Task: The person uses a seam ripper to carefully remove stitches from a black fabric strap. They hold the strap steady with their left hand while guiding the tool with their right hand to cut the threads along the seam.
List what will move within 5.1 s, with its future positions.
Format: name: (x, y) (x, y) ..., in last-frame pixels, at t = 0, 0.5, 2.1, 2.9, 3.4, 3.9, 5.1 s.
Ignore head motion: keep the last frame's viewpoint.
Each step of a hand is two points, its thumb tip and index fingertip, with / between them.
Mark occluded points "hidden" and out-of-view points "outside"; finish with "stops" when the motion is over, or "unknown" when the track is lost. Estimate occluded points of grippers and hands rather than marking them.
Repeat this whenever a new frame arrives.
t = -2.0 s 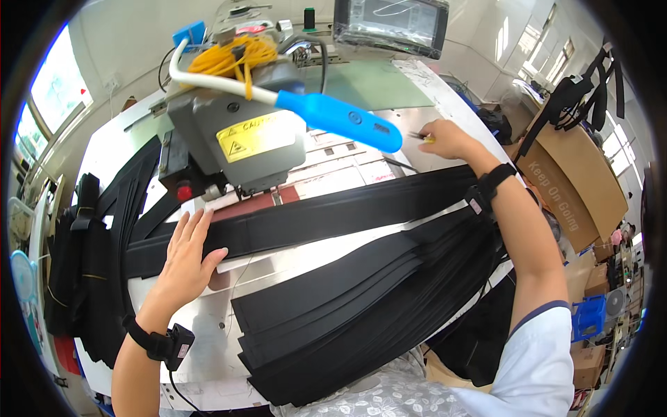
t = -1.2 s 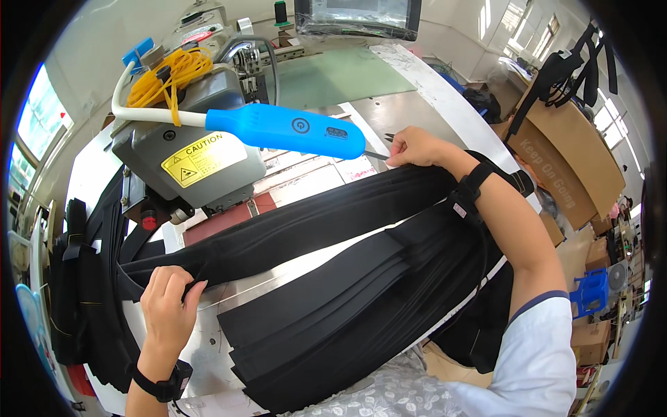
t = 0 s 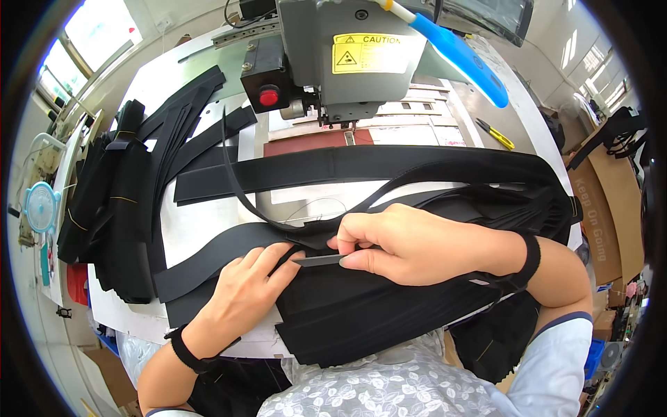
thin metal blade: (319, 261) (328, 248) (349, 279) (344, 275) (332, 274) (353, 277) (356, 288)
black fabric strap: (302, 253) (316, 260) (321, 274) (318, 273) (329, 273) (329, 276) (330, 279)
black fabric strap: (297, 238) (291, 208) stops
black fabric strap: (328, 223) (313, 181) stops
left hand: (275, 280)/(297, 259) (282, 298)/(304, 274) (280, 307)/(312, 287) (278, 306)/(304, 291) (285, 308)/(312, 291) (284, 309)/(310, 294) (284, 308)/(309, 296)
right hand: (350, 264)/(353, 255) (356, 260)/(361, 252) (378, 274)/(381, 271) (369, 268)/(374, 264) (359, 269)/(366, 269) (381, 271)/(382, 270) (383, 280)/(385, 279)

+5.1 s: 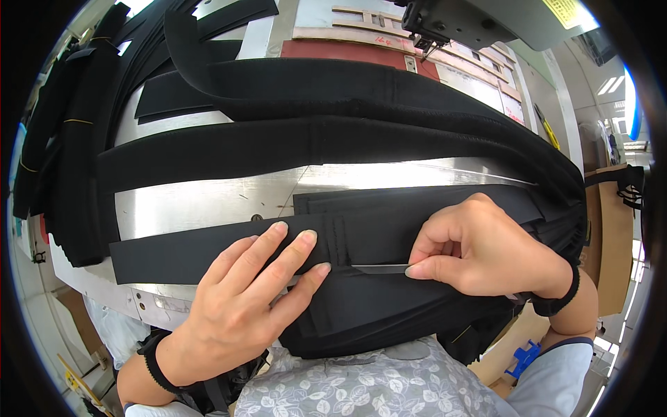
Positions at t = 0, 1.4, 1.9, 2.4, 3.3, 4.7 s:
thin metal blade: (380, 269) (371, 269) (357, 255) (363, 264) (365, 266) (361, 248)
right hand: (424, 269)/(423, 266) (413, 272)/(413, 272) (401, 262)/(404, 258) (402, 269)/(407, 267) (405, 269)/(405, 267) (400, 261)/(406, 256)

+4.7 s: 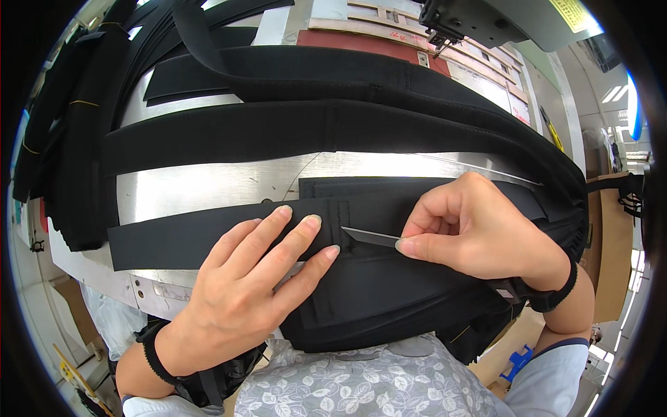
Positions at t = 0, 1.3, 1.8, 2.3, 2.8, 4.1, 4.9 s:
thin metal blade: (370, 238) (370, 219) (364, 216) (377, 218) (372, 215) (376, 227) (408, 193)
right hand: (409, 251)/(414, 248) (407, 237)/(413, 237) (398, 230)/(403, 228) (413, 236)/(416, 236) (406, 229)/(411, 226) (416, 233)/(417, 231) (439, 210)/(446, 214)

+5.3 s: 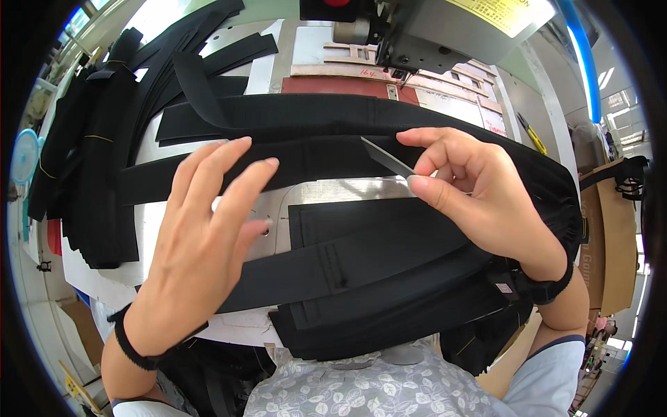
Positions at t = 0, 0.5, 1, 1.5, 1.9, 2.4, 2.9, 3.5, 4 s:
thin metal blade: (388, 160) (363, 194) (350, 254) (350, 260) (343, 260) (350, 260) (348, 259) (347, 254) (333, 256)
black fabric strap: (310, 160) (300, 233) (312, 240) (315, 244) (315, 245) (317, 246) (318, 246) (316, 245) hidden
black fabric strap: (344, 129) (325, 212) (320, 145) stops
left hand: (252, 221)/(264, 169) (257, 256)/(270, 242) (265, 302)/(294, 265) (274, 303)/(295, 272) (274, 305)/(298, 273) (284, 300)/(302, 274) (280, 304)/(307, 275) (271, 306)/(307, 274) unknown
right hand: (417, 185)/(425, 181) (396, 218)/(402, 214) (393, 259)/(399, 252) (384, 265)/(393, 261) (379, 260)/(388, 259) (384, 259)/(394, 261) (383, 259)/(390, 259) (380, 257)/(392, 260) (368, 258)/(378, 257)

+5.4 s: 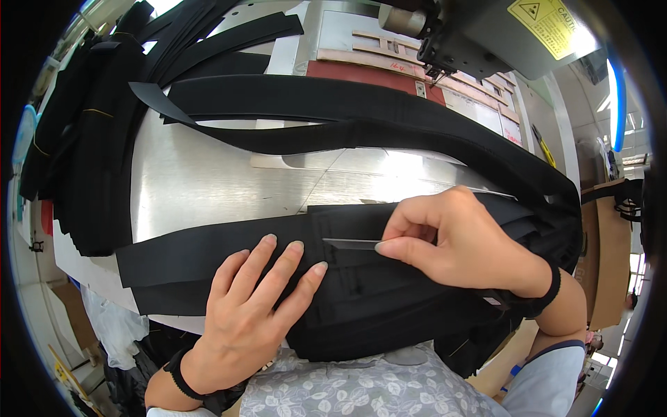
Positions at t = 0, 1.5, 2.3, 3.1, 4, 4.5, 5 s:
thin metal blade: (351, 244) (361, 230) (359, 227) (356, 225) (346, 219) (352, 226) (350, 226)
right hand: (389, 249)/(396, 247) (389, 236)/(401, 242) (387, 234)/(397, 242) (386, 231)/(396, 236) (380, 225)/(387, 224) (381, 236)/(391, 244) (376, 235)/(384, 246)

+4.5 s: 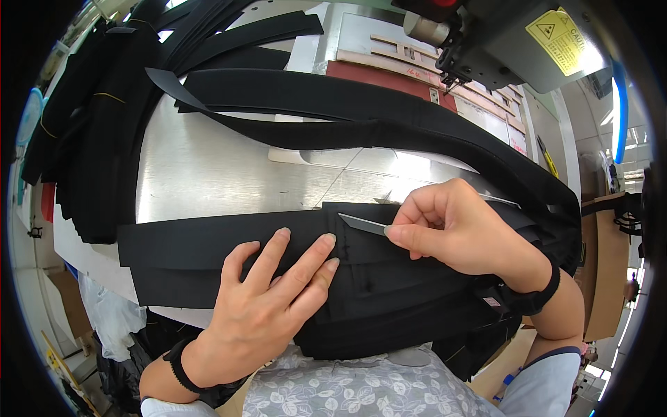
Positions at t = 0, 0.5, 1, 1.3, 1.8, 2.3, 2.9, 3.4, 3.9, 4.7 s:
thin metal blade: (364, 224) (362, 224) (365, 230) (363, 230) (344, 230) (365, 232) (351, 233) (362, 240) (362, 240) (364, 247)
right hand: (392, 234)/(401, 244) (387, 234)/(394, 245) (391, 238)/(400, 246) (389, 237)/(399, 246) (378, 234)/(387, 239) (393, 238)/(402, 243) (381, 239)/(393, 243) (392, 245)/(404, 249) stops

